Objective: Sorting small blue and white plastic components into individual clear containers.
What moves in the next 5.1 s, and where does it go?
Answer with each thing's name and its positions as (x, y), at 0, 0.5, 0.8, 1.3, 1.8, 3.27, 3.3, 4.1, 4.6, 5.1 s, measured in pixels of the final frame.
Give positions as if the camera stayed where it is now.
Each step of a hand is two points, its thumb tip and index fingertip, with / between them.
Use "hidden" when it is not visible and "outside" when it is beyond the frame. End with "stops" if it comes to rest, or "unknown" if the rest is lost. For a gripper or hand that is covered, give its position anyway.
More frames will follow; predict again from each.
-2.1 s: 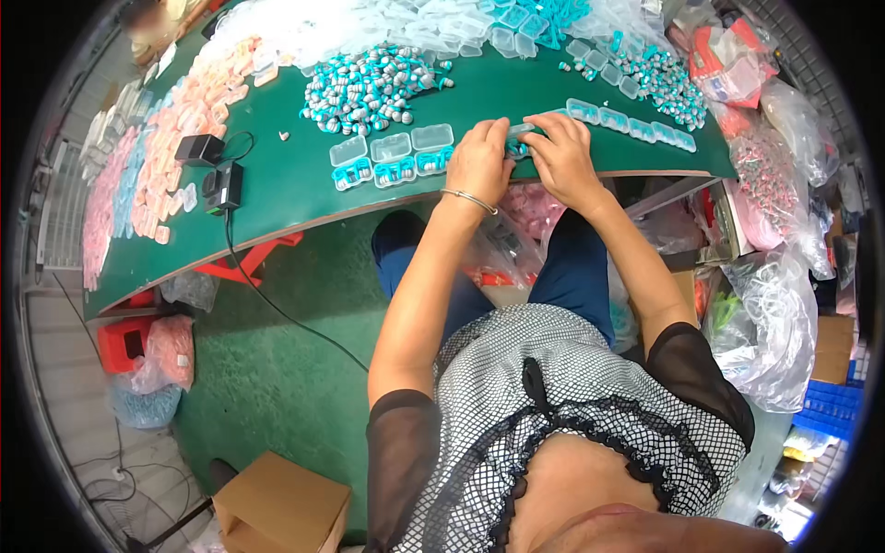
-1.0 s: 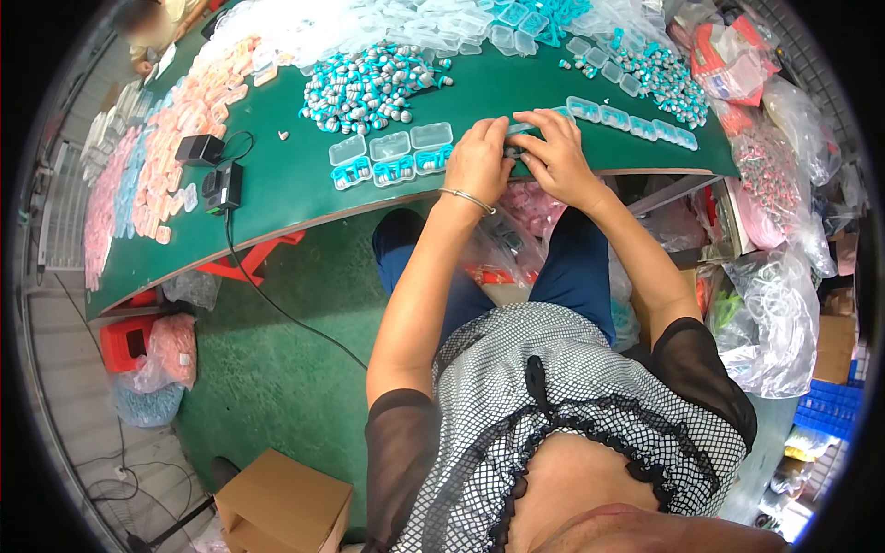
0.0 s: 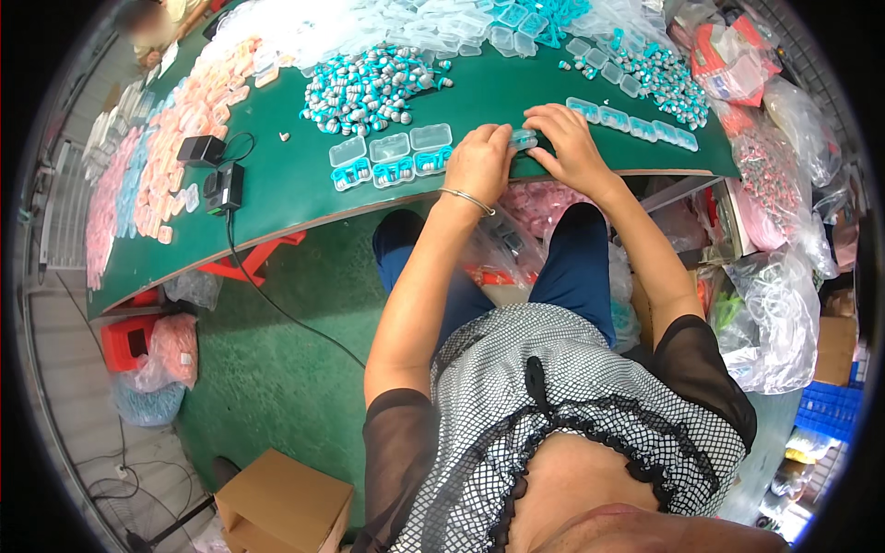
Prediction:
clear case with blue parts: (391, 160) (391, 160) (391, 160) (391, 160) (391, 160) hidden hidden (407, 166) stops
clear case with blue parts: (433, 149) (433, 149) (443, 148) (442, 146) (450, 153) (406, 163) (406, 163) (477, 136) stops
left hand: (511, 157)/(507, 127) (508, 152)/(507, 132) (463, 174)/(453, 133) (445, 174)/(442, 140) (449, 169)/(434, 129) (405, 181)/(376, 137) (406, 179)/(376, 135) unknown
right hand: (534, 150)/(529, 123) (531, 144)/(527, 127) (561, 131)/(540, 114) (452, 134)/(447, 119) (467, 150)/(458, 132) (415, 144)/(411, 132) (415, 145)/(410, 133) (454, 169)/(437, 156) (456, 182)/(437, 156) (433, 165)/(420, 152)

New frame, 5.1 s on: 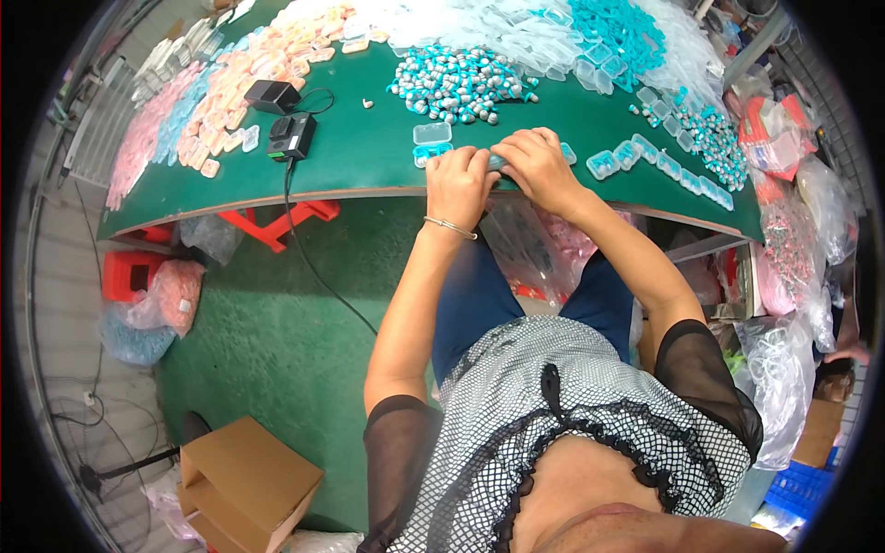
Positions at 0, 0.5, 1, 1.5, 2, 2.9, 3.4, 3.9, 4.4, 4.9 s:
clear case with blue parts: (433, 144) (433, 144) (438, 151) (441, 164) (441, 163) (441, 166) (464, 164) (517, 158) (561, 152) (548, 149)
clear case with blue parts: (495, 160) (509, 158) (512, 157) (515, 156) (518, 155) (518, 155) (536, 156) (552, 158) (593, 166) (593, 166)
clear case with blue parts: (566, 153) (566, 153) (566, 153) (566, 153) (566, 153) (566, 153) (566, 153) (596, 156) (621, 158) (621, 153)
left hand: (491, 170)/(487, 152) (459, 170)/(436, 132) (437, 177)/(424, 152) (440, 178)/(424, 138) (441, 178)/(420, 161) (440, 176)/(432, 151) (462, 169)/(457, 155) (512, 173)/(507, 131) (554, 170)/(557, 136) (550, 166)/(541, 133)
right hand: (506, 168)/(499, 152) (531, 166)/(521, 153) (464, 139)/(456, 126) (462, 161)/(451, 143) (459, 175)/(445, 144) (458, 175)/(445, 154) (480, 170)/(472, 154) (571, 169)/(563, 138) (617, 174)/(613, 146) (614, 163)/(610, 140)

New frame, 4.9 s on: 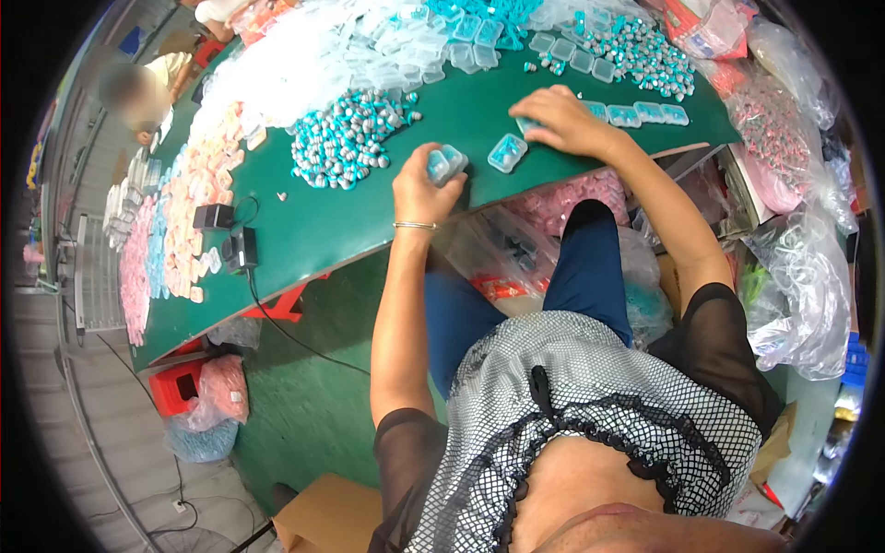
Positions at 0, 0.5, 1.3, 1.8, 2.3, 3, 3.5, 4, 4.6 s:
clear case with blue parts: (445, 165) (457, 236) hidden hidden hidden hidden hidden hidden hidden
clear case with blue parts: (507, 152) (483, 231) hidden hidden hidden hidden hidden hidden hidden
clear case with blue parts: (528, 124) (517, 175) hidden hidden hidden hidden hidden hidden hidden
clear case with blue parts: (551, 104) (551, 104) (551, 104) (551, 104) (551, 104) (551, 110) (551, 137) (550, 172) hidden
clear case with blue parts: (593, 111) (593, 111) (593, 111) (593, 111) (593, 111) (593, 111) (590, 111) (573, 166) hidden
clear case with blue parts: (649, 112) (649, 112) (649, 112) (649, 112) (649, 112) (649, 112) (644, 110) (618, 108) hidden
clear case with blue parts: (673, 115) (673, 115) (673, 115) (673, 115) (673, 115) (665, 114) (653, 112) (627, 108) hidden
left hand: (460, 175)/(437, 147) (487, 253)/(473, 215) (540, 271)/(527, 261) (519, 272)/(501, 261) (511, 269)/(511, 259) (548, 122)/(554, 96) (587, 124)/(587, 95) (569, 189)/(563, 153) (525, 244)/(507, 236)
right hand: (530, 136)/(515, 115) (511, 193)/(499, 165) (524, 237)/(530, 229) (538, 225)/(540, 219) (606, 217)/(596, 207) (671, 126)/(664, 100) (642, 117)/(636, 90) (618, 127)/(610, 95) (523, 272)/(527, 263)

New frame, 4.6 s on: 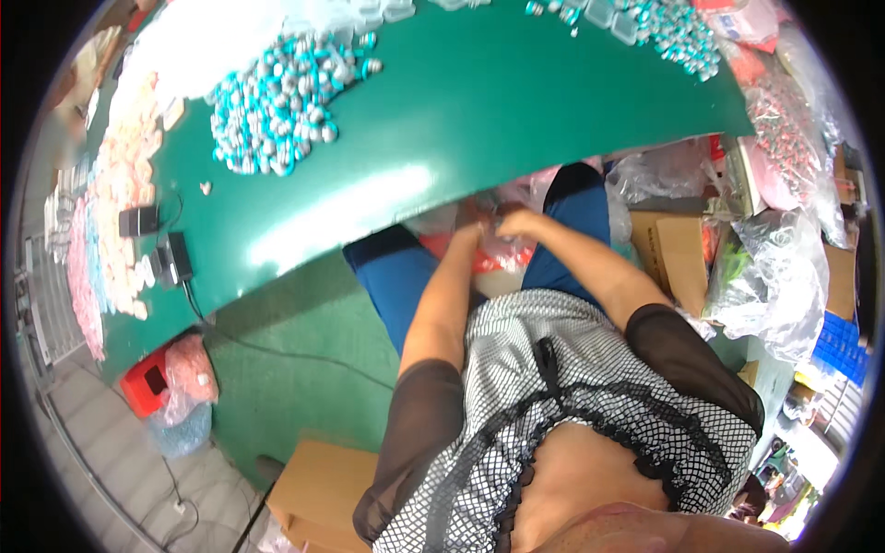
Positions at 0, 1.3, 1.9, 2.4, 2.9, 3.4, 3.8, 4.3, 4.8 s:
empty clear hinged case: hidden (611, 46) (566, 79) (447, 113) (394, 131) (341, 163) (331, 173) (333, 184) (330, 191)
empty clear hinged case: outside outside outside (491, 91) (456, 109) (408, 138) (395, 145) hidden hidden
empty clear hinged case: hidden hidden hidden hidden hidden outside (414, 99) (425, 138) (425, 138)
empty clear hinged case: hidden hidden hidden hidden hidden hidden (462, 6) (453, 41) (461, 70)
left hand: (499, 207)/(477, 196) (590, 122)/(599, 89) (567, 113)/(554, 96) (451, 148)/(441, 133) (462, 147)/(465, 119) (420, 175)/(418, 149) (413, 181)/(407, 155) (439, 166)/(430, 131) (440, 162)/(433, 135)
right hand: (495, 236)/(498, 225) (612, 71)/(615, 64) (594, 11)/(591, 7) (519, 119)/(505, 115) (413, 23)/outside outside (457, 68)/(454, 73) (482, 55)/(464, 27) (484, 85)/(475, 57)

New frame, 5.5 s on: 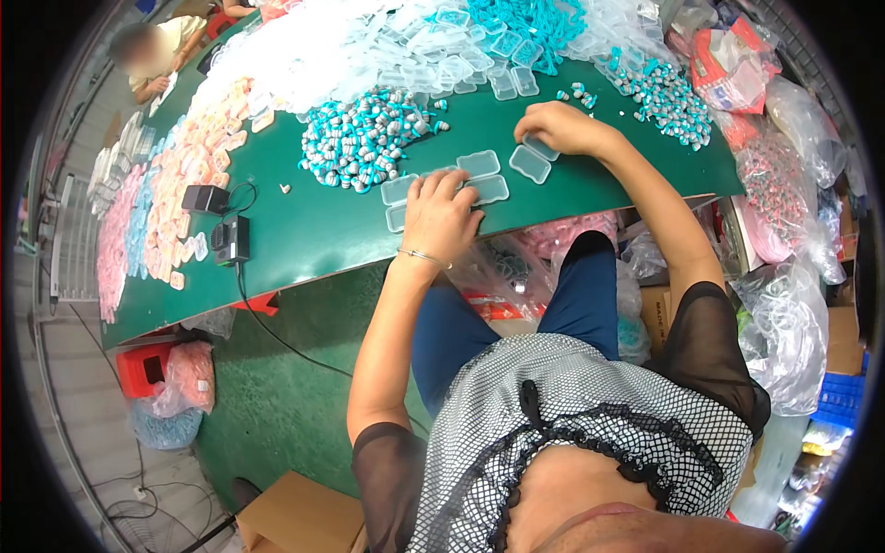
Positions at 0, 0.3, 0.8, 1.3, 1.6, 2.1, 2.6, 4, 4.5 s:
empty clear hinged case: (535, 156) (447, 195) stops
empty clear hinged case: (513, 83) (513, 83) (513, 76) (532, 158) (533, 166) (532, 174) (522, 167) hidden (487, 187)
empty clear hinged case: hidden hidden hidden hidden hidden hidden hidden (531, 157) (532, 139)
empty clear hinged case: hidden hidden hidden hidden hidden (555, 167) hidden (559, 153) (605, 153)
left hand: (477, 213)/(474, 195) (492, 212)/(489, 176) (511, 209)/(514, 186) (493, 211)/(494, 189) (519, 205)/(516, 176) (518, 204)/(518, 170) (529, 198)/(521, 156) (516, 179)/(511, 151) (521, 137)/(515, 133)
right hand: (535, 137)/(521, 135) (507, 139)/(489, 126) (532, 87)/(517, 62) (533, 160)/(536, 125) (541, 153)/(536, 144) (530, 153)/(524, 148) (537, 151)/(534, 142) (561, 169)/(559, 152) (598, 167)/(604, 154)

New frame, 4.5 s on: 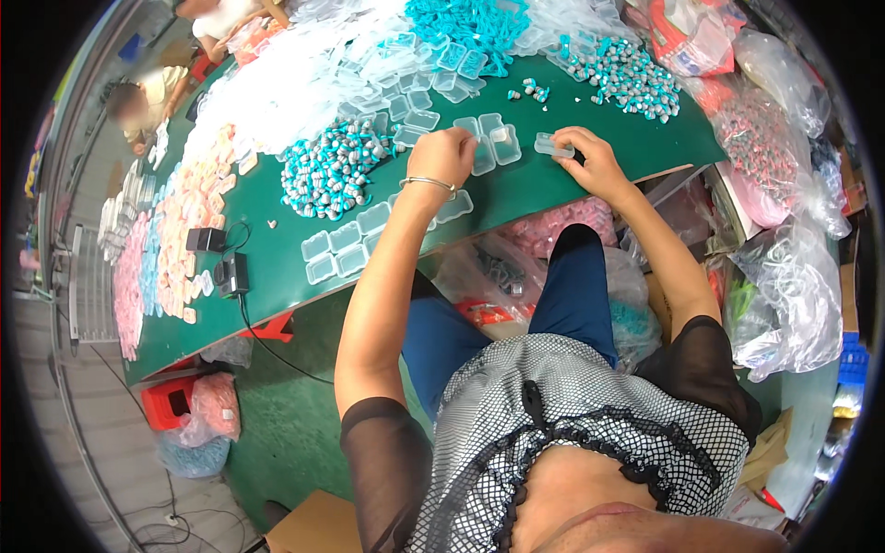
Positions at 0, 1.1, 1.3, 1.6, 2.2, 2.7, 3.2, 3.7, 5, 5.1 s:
empty clear hinged case: (474, 145) (474, 167) (473, 171) (485, 183) stops
empty clear hinged case: (553, 144) (526, 182) stops
empty clear hinged case: (499, 138) (481, 129) (503, 122) (539, 138) (560, 165) stops
empty clear hinged case: (416, 127) (416, 127) (416, 127) (417, 125) (492, 126) (592, 146) (589, 153) stops
empty clear hinged case: hidden hidden hidden hidden hidden hidden hidden (452, 58) (493, 88) (523, 94)
empty clear hinged case: hidden hidden hidden hidden hidden hidden hidden (472, 66) (534, 98) (559, 107)
left hand: (474, 145)/(468, 141) (521, 204)/(512, 173) (519, 206)/(516, 180) (419, 150)/(427, 135) (493, 150)/(490, 146) (614, 172)/(609, 163) (547, 211)/(555, 174) (553, 211)/(551, 170) (489, 117)/(487, 114) (515, 127)/(514, 122)
right hand: (558, 159)/(561, 145) (518, 124)/(505, 116) (527, 135)/(525, 129) (563, 155)/(562, 148) (583, 187)/(577, 177) (617, 147)/(609, 141) (602, 162)/(599, 146) (515, 89)/(510, 74) (560, 99)/(547, 97) (579, 114)/(564, 110)

